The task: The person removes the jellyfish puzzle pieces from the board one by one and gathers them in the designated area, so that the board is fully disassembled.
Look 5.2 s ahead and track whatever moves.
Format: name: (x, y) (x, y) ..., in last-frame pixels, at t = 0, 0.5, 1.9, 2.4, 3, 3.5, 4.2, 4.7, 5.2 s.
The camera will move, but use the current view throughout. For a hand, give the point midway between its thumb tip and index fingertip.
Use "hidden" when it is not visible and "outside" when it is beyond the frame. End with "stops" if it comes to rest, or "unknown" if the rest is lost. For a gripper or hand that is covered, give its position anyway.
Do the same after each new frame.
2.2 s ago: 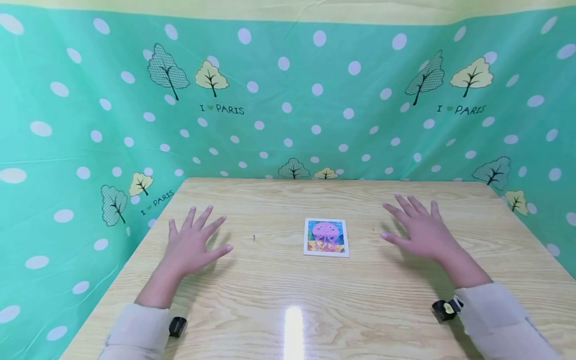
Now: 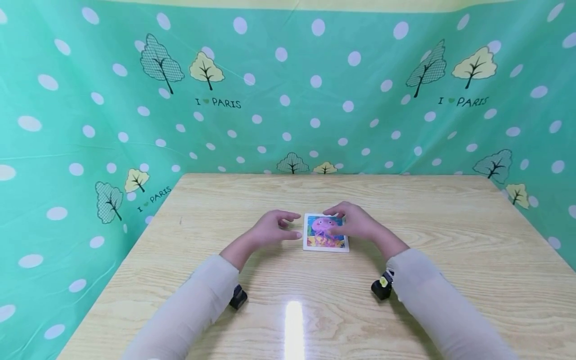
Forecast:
left hand: (297, 227) (305, 230) (307, 225) stops

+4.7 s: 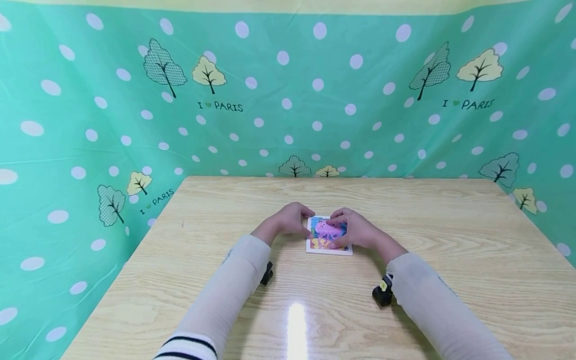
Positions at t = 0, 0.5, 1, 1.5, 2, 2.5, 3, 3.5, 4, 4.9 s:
blue and pink puzzle piece: (318, 223) (318, 223) (317, 222) (317, 218) (303, 214) (287, 204) stops
left hand: (311, 227) (312, 228) (310, 224) (311, 218) (299, 212) (282, 204) (281, 206) (281, 208) (281, 206) (301, 218)

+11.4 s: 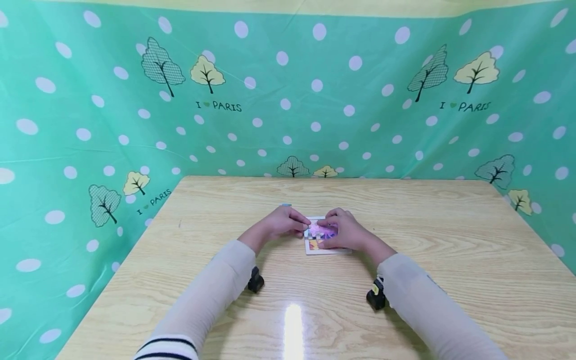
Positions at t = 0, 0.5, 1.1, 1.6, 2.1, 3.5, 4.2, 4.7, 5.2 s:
green and pink puzzle piece: (311, 231) (304, 229) (290, 226) (278, 222) (270, 213) (269, 207) stops
left hand: (305, 228) (297, 227) (282, 224) (272, 219) (261, 211) (263, 208) (267, 206) (276, 211) (284, 219)

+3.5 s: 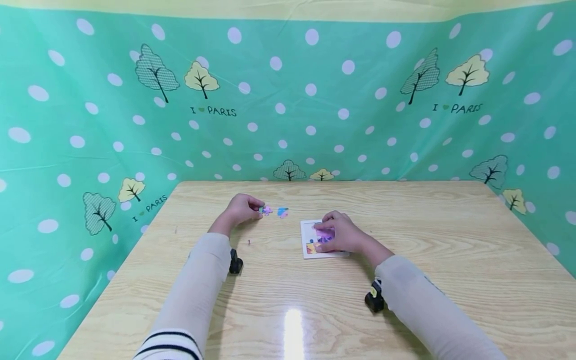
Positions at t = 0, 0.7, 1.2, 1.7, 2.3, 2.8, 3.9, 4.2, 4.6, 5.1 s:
orange and yellow puzzle piece: (311, 248) (311, 248) (311, 248) (311, 248) (311, 248) (312, 248) (311, 247) (311, 246) (305, 244) (293, 235)
left hand: (260, 212) (263, 210) (272, 215) (281, 222) (298, 239) (309, 249) (309, 248) (309, 247) (303, 241) (289, 233)

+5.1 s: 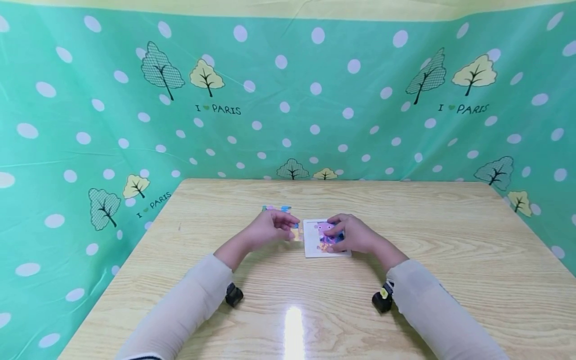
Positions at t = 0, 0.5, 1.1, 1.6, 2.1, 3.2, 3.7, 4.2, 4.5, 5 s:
orange and yellow puzzle piece: (296, 234) (283, 226) (265, 216) (256, 214) (252, 209) stops
left hand: (292, 232) (279, 221) (259, 212) (250, 209) (246, 206) (242, 212) (248, 206) (260, 208) (269, 209) (286, 212)

